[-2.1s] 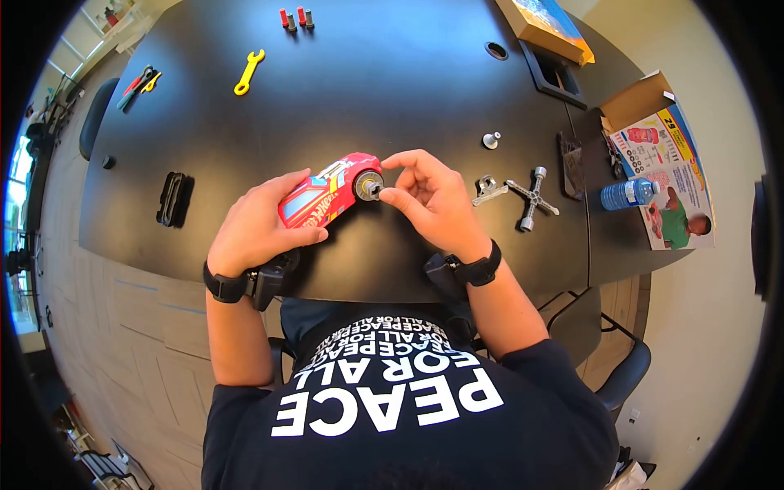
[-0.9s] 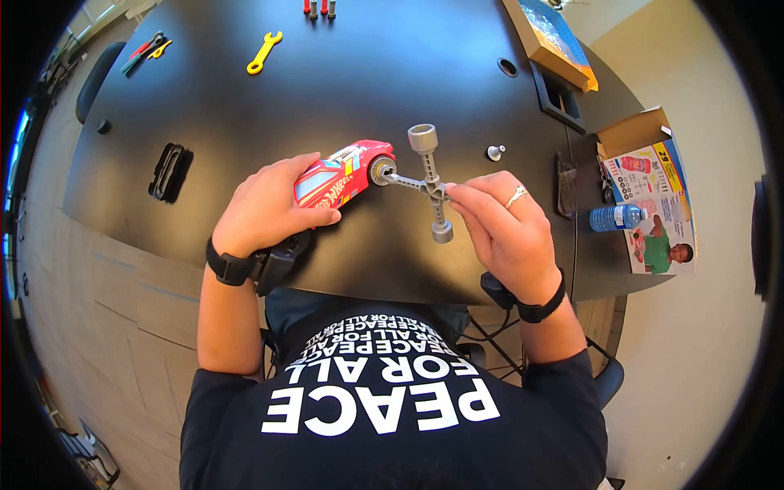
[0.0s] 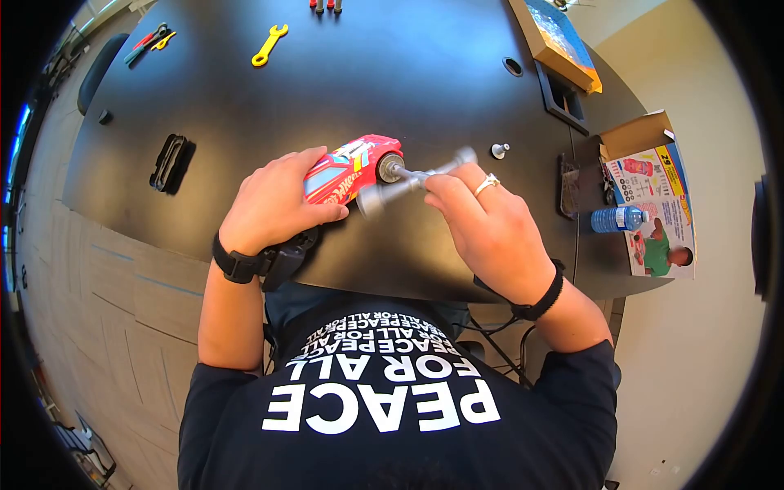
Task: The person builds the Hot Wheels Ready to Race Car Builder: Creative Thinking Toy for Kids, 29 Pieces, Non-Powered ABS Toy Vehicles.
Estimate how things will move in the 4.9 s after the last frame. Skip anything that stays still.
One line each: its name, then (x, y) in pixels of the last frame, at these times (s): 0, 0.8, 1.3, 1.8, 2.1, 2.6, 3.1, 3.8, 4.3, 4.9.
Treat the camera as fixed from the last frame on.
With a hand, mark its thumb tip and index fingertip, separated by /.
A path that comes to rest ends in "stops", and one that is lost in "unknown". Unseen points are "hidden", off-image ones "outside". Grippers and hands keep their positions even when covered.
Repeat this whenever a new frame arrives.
red toy car with yellow underside: (350, 171) (351, 194) (334, 184) (329, 176) (373, 182) (407, 221) (382, 231) (383, 230) (388, 242) (339, 221)
gray cross-shaped lug wrench: (418, 181) (552, 207) (533, 216) (543, 217) (543, 217) (543, 217) (543, 217) (543, 217) (543, 217) (532, 215)
gray bumper piece with ring: (490, 198) (490, 198) (490, 198) (485, 193) (466, 190) (442, 170) (384, 168) (384, 165) (388, 176) (321, 148)
gray wide-head toy screw: (499, 151) (499, 151) (499, 151) (499, 151) (499, 151) (499, 151) (499, 151) (440, 197) (405, 199) (321, 164)
left hand: (339, 210)/(316, 149) (336, 232)/(348, 162) (310, 207)/(354, 155) (326, 205)/(373, 155) (348, 202)/(388, 152) (417, 205)/(415, 169) (387, 197)/(389, 171) (388, 189)/(390, 171) (399, 209)/(396, 193) (323, 177)/(332, 161)
right hand: (434, 200)/(434, 179) (557, 212)/(559, 213) (537, 221)/(543, 222) (489, 197)/(487, 179) (474, 196)/(474, 182) (455, 169)/(467, 158) (506, 140)/(523, 135) (441, 208)/(417, 167) (400, 203)/(430, 201) (545, 207)/(553, 199)

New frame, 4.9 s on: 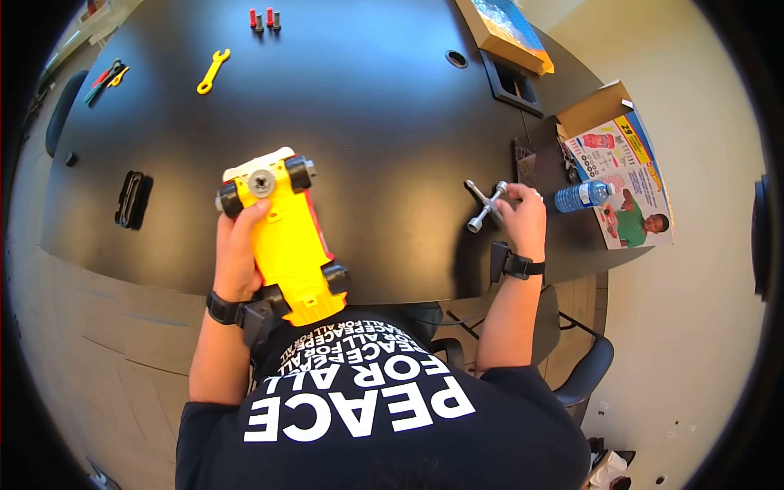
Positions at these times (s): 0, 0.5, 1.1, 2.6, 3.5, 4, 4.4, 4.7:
red toy car with yellow underside: (284, 238) (290, 232) (300, 227) (285, 196) (270, 194) (310, 152) (320, 137) (324, 135)
gray cross-shaped lug wrench: (488, 205) (477, 193) (290, 205) (356, 194) (480, 181) (465, 178) stops
gray bumper piece with ring: (258, 169) (262, 161) (280, 158) (285, 144) hidden hidden hidden hidden
gray wide-head toy screw: (261, 184) (263, 178) (280, 181) (281, 171) hidden hidden hidden hidden
left hand: (263, 197)/(272, 180) (262, 193)/(273, 178) (279, 201)/(278, 187) (281, 196)/(256, 165) (312, 188)/(314, 158) (347, 160)/(355, 124) (356, 166)/(368, 103) (272, 243)/(266, 206)
right hand: (501, 195)/(509, 186) (482, 201)/(489, 196) (367, 201)/(341, 183) (385, 181)/(430, 223) (492, 183)/(478, 198) (476, 179)/(472, 183) (480, 192)/(485, 183) (470, 233)/(471, 227)

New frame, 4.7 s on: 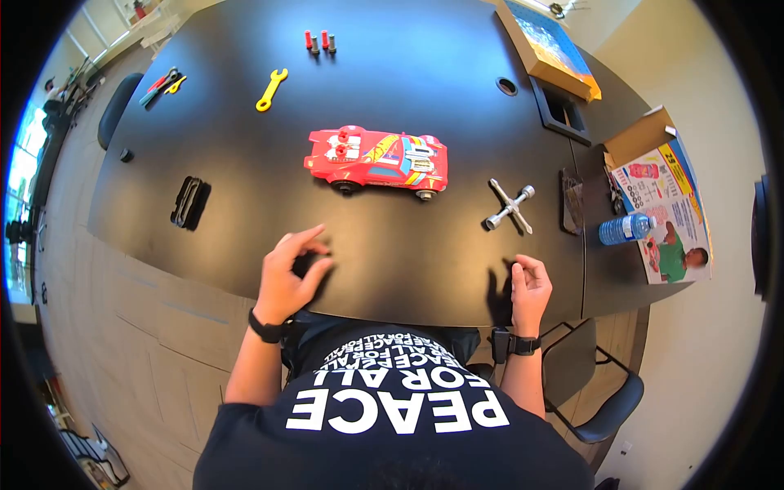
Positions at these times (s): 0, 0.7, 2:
left hand: (323, 258)/(321, 223) (305, 258)/(305, 244) (195, 212)/(188, 203)
right hand: (514, 262)/(515, 257) (494, 273)/(496, 281) (501, 268)/(501, 276)

